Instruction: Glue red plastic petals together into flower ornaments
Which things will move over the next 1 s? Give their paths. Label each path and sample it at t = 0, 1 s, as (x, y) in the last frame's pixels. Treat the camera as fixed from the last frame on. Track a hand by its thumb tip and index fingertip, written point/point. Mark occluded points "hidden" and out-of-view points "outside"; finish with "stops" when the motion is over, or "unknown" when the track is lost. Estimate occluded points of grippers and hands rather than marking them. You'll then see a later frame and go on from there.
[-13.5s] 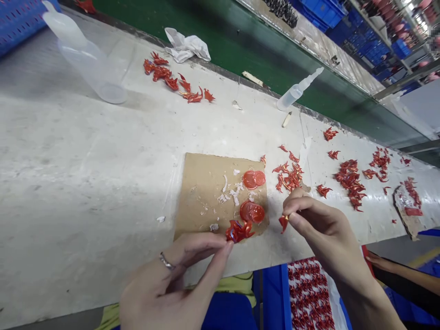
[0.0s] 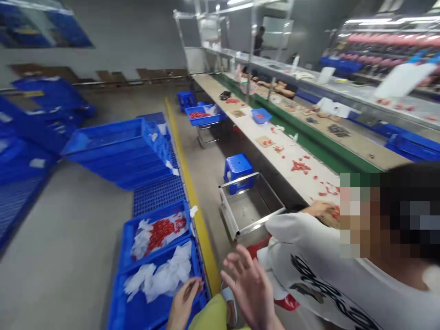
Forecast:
left hand: (201, 265)/(199, 260) (157, 113)/(159, 115)
right hand: (253, 256)/(234, 250) (174, 105)/(167, 110)

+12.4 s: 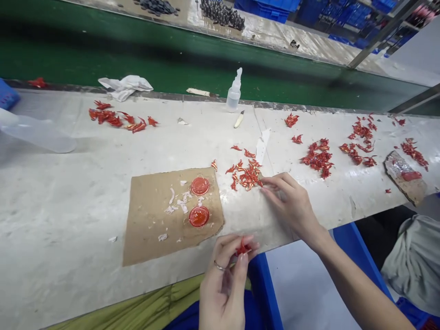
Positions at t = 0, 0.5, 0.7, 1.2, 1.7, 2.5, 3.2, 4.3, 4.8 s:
red plastic flower ornament: (244, 247) (215, 250) (204, 251) (175, 255) (180, 239) (176, 237) (198, 246) (210, 287) (238, 306)
small red plastic petal: hidden (258, 182) (254, 196) (191, 224) (187, 222) (199, 226) (170, 246) hidden hidden
right hand: (265, 187)/(259, 181) (262, 183)/(258, 184) (252, 192)/(251, 193) (196, 217)/(184, 225) (190, 218)/(180, 225) (194, 219)/(198, 224) (180, 254)/(156, 264) (208, 312)/(169, 327) outside

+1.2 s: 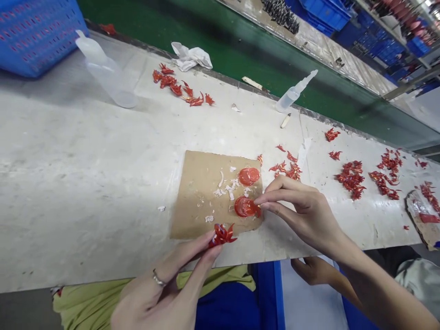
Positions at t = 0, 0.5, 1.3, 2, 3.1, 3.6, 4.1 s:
red plastic flower ornament: (223, 236) (225, 221) (223, 218) (255, 232) (278, 275) (301, 302) (324, 319)
small red plastic petal: (257, 208) (253, 206) (282, 212) (260, 224) hidden hidden hidden
left hand: (213, 245)/(208, 236) (217, 231)/(215, 223) (209, 229)/(193, 251) (238, 241)/(215, 280) unknown
right hand: (260, 203)/(251, 208) (256, 202)/(246, 207) (281, 203)/(276, 209) (266, 235)/(256, 239) (310, 299)/(292, 304) outside outside

